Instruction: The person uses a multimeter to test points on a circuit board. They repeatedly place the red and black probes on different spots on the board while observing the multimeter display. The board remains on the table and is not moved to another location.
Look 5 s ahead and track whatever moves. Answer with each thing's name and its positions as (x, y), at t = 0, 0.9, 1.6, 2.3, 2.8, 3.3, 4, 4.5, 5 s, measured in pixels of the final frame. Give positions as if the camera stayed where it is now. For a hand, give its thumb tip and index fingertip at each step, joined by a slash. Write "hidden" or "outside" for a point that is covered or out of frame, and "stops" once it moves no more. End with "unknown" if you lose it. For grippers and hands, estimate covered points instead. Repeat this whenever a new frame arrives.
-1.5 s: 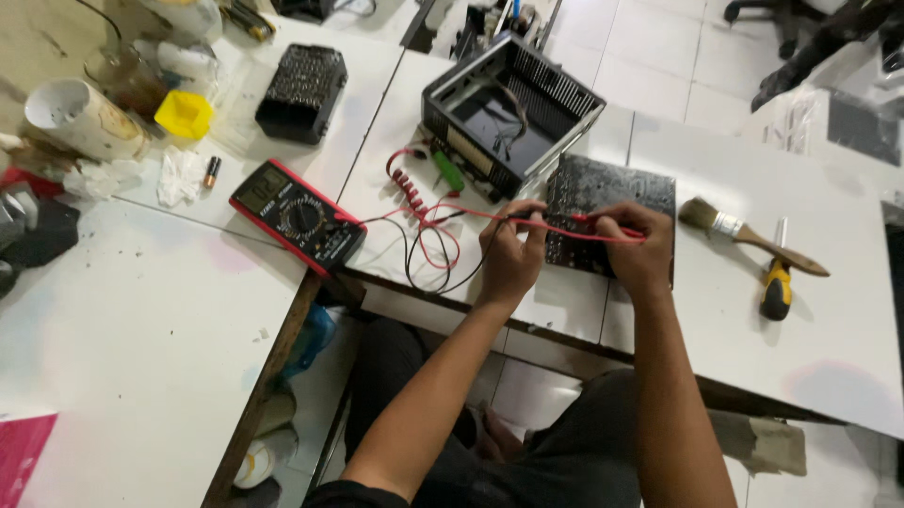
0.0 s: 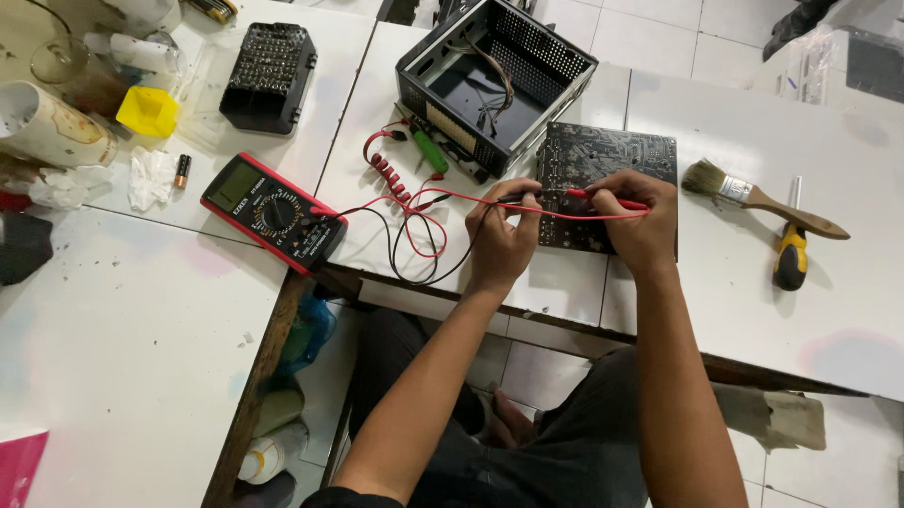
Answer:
right hand: (593, 195)/(583, 190) (595, 194)/(586, 191) (593, 194)/(585, 192) (593, 195)/(584, 192) (596, 197)/(585, 190) (601, 192)/(589, 188) (596, 194)/(587, 192) (595, 192)/(588, 191) (599, 169)/(588, 185)

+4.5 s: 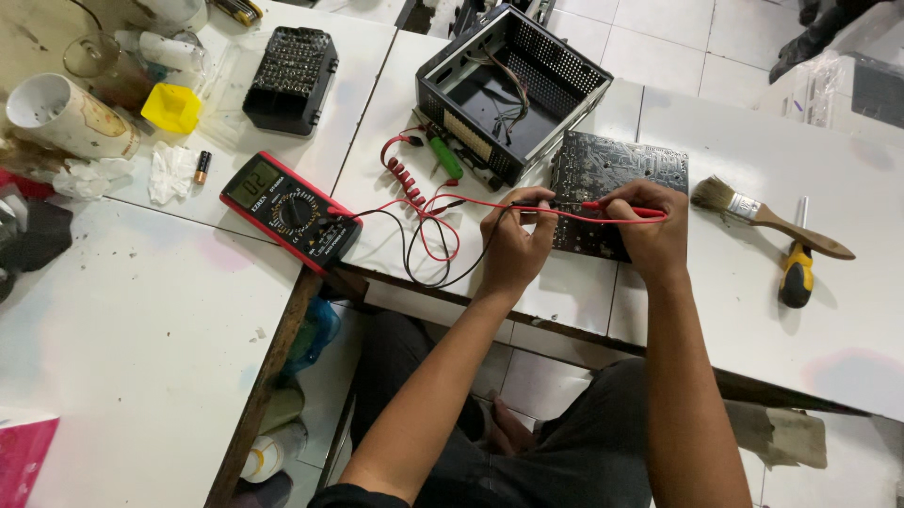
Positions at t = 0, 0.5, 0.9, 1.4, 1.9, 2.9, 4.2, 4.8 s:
red multimeter probe: (621, 209) (618, 197) (619, 196) (619, 194) (622, 194) (622, 186) (617, 194) (614, 192)
right hand: (607, 203)/(600, 201) (613, 180)/(601, 195) (615, 174)/(597, 191) (616, 175)/(602, 190) (616, 173)/(602, 189) (617, 168)/(603, 186) (614, 171)/(602, 195) (611, 175)/(600, 197)

